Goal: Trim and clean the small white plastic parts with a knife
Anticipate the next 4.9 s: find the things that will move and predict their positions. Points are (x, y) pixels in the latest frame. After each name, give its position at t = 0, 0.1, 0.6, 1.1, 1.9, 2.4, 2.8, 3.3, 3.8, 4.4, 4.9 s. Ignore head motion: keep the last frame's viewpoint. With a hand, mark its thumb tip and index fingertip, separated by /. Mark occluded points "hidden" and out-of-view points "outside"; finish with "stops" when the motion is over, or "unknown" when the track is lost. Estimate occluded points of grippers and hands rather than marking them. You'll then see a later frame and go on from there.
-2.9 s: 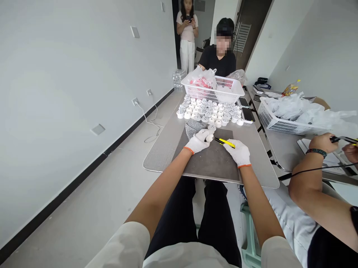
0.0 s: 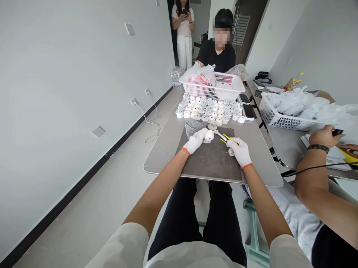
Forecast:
right hand: (227, 140)/(228, 141) (227, 140)/(228, 141) (276, 131)/(267, 135) (274, 134)/(268, 135) (227, 140)/(227, 144) (226, 142)/(227, 144) (227, 142)/(228, 143) (228, 143)/(228, 144) (228, 143)/(227, 144) (228, 143)/(228, 142) (225, 145)/(228, 144)

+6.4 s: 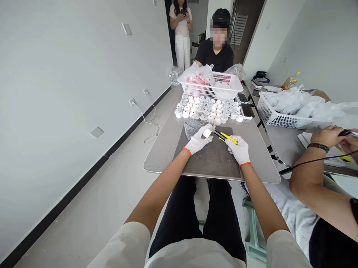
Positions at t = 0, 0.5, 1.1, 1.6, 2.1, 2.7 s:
yellow and black utility knife: (226, 137) (223, 139) (224, 139) (226, 136) (238, 133) (231, 137)
small round white plastic part: (207, 133) (206, 136) (207, 136) (207, 134) (225, 132) (225, 126)
left hand: (213, 139)/(212, 126) (208, 137)/(211, 132) (208, 137)/(211, 131) (210, 134)/(211, 128) (229, 131)/(228, 133) (216, 131)/(214, 126)
right hand: (225, 140)/(228, 139) (225, 141)/(226, 141) (223, 140)/(226, 141) (226, 138)/(229, 139) (283, 125)/(274, 126) outside

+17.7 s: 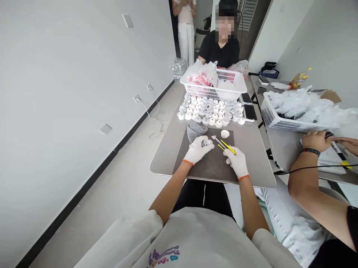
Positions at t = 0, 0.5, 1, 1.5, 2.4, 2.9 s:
left hand: (213, 146)/(208, 139) (211, 143)/(207, 139) (210, 142)/(207, 132) stops
right hand: (263, 131)/(258, 130) (223, 149)/(224, 146) stops

